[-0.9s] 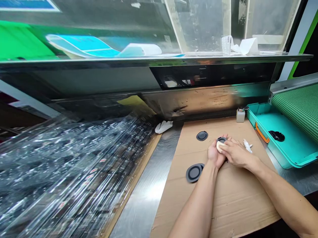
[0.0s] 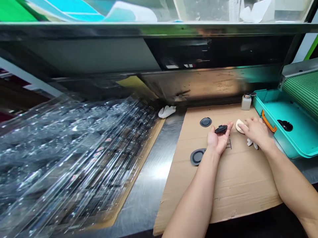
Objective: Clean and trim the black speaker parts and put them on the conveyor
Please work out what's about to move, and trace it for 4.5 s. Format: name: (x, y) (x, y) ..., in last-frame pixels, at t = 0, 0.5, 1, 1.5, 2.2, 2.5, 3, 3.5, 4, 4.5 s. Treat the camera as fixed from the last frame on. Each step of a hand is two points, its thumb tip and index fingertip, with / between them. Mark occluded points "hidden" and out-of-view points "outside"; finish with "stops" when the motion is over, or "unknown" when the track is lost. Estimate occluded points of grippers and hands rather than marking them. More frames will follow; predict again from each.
black round speaker part: (221, 130) (223, 130) (228, 129) (228, 129) (221, 129) (226, 130) (232, 138) (231, 138) (232, 139) (222, 134)
small white cloth: (252, 142) (238, 128) (227, 133) (228, 134) (242, 120) (238, 125) (236, 132) (236, 132) (237, 132) (240, 120)
left hand: (214, 126)/(222, 122) (214, 125)/(223, 123) (222, 125)/(232, 122) (222, 126)/(231, 124) (213, 125)/(223, 123) (217, 124)/(229, 124) (228, 122)/(237, 132) (230, 124)/(236, 138) (230, 125)/(236, 138) (217, 129)/(228, 127)
right hand: (242, 124)/(247, 124) (241, 128)/(244, 134) (229, 135)/(228, 138) (231, 136)/(229, 136) (242, 121)/(239, 119) (236, 125)/(233, 125) (234, 131)/(234, 133) (235, 132)/(236, 137) (235, 132)/(236, 137) (240, 119)/(237, 119)

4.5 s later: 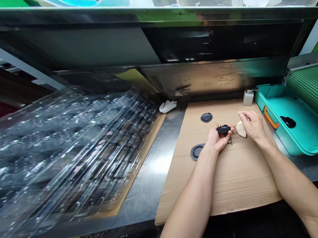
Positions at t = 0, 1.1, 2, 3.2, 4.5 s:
black round speaker part: (223, 130) (227, 127) (223, 129) (230, 128) (230, 127)
small white cloth: (241, 115) (227, 135) (242, 120) (230, 123) (230, 124)
left hand: (217, 124)/(229, 123) (221, 120)/(230, 119) (217, 124)/(225, 120) (224, 121)/(231, 121) (224, 122)/(231, 120)
right hand: (241, 114)/(238, 115) (227, 135)/(225, 135) (243, 120)/(240, 120) (234, 124)/(231, 123) (231, 127)/(229, 128)

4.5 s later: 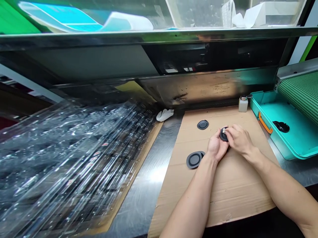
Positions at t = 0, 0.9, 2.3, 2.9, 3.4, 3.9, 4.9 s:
black round speaker part: (225, 134) (222, 130) (201, 158) (186, 166) stops
black round speaker part: hidden hidden hidden outside outside (258, 107) hidden
cream half-round sponge: hidden (238, 131) (237, 138) (240, 138) hidden hidden (214, 128)
small white cloth: (225, 131) hidden (259, 139) stops
left hand: (220, 129)/(226, 126) (235, 134)/(211, 119) (204, 163)/(205, 148) (193, 170)/(193, 155) outside/(311, 81) (266, 108)/(261, 107) (219, 127)/(227, 123)
right hand: (226, 133)/(224, 135) (236, 131)/(239, 128) (228, 140)/(228, 134) (227, 141)/(228, 137) unknown

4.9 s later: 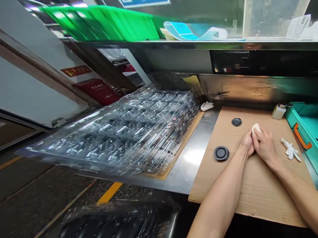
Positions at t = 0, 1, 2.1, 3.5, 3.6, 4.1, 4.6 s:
cream half-round sponge: (256, 129) (277, 132) (275, 142) (277, 137) (287, 133) (286, 140) (286, 140)
small white cloth: (290, 150) (290, 150) (290, 150) (290, 150) (290, 150) (289, 156) (276, 143)
right hand: (254, 136)/(252, 130) (261, 137)/(263, 126) (260, 138)/(257, 139) (259, 134)/(260, 134) (266, 133)/(266, 133) (281, 144)/(281, 144) (273, 130)/(271, 132)

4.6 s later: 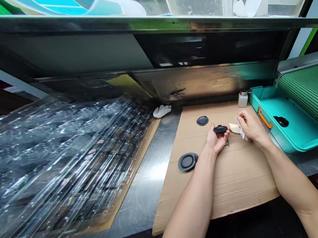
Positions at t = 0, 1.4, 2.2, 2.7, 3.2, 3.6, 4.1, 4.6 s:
black round speaker part: (220, 129) (229, 136) (221, 131) (221, 131) (221, 130) (218, 130) (223, 126) (225, 126)
small white cloth: (242, 130) (233, 128) (238, 121) (224, 136) (223, 132) (242, 120) (246, 120) (247, 120)
left hand: (214, 124)/(228, 124) (224, 122)/(233, 134) (213, 122)/(229, 126) (214, 121)/(227, 127) (217, 122)/(226, 129) (212, 124)/(225, 122) (233, 125)/(217, 115) (235, 127)/(215, 112)
right hand: (239, 118)/(238, 120) (231, 129)/(230, 131) (235, 121)/(232, 122) (224, 135)/(223, 138) (223, 131)/(223, 133) (240, 118)/(239, 120) (243, 117)/(243, 118) (244, 119)/(245, 120)

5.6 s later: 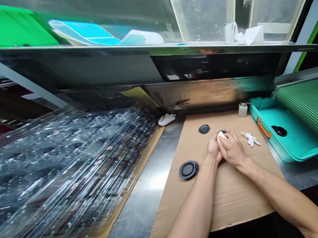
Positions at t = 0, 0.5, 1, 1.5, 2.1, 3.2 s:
black round speaker part: (223, 134) (222, 135) (216, 136) (225, 140) (224, 137) (219, 134)
cream half-round sponge: (222, 136) (223, 136) (236, 141) (236, 141) (236, 141) (232, 135)
small white cloth: (250, 139) (250, 139) (239, 136) (226, 132) (241, 128) (254, 139)
left hand: (218, 132)/(224, 129) (220, 133)/(227, 130) (210, 129)/(217, 129) (221, 130)/(227, 130) (217, 131)/(229, 131) (213, 127)/(219, 131)
right hand: (221, 139)/(219, 135) (223, 140)/(222, 137) (235, 132)/(237, 130) (227, 134)/(224, 134) (240, 129)/(239, 129) (227, 139)/(225, 132)

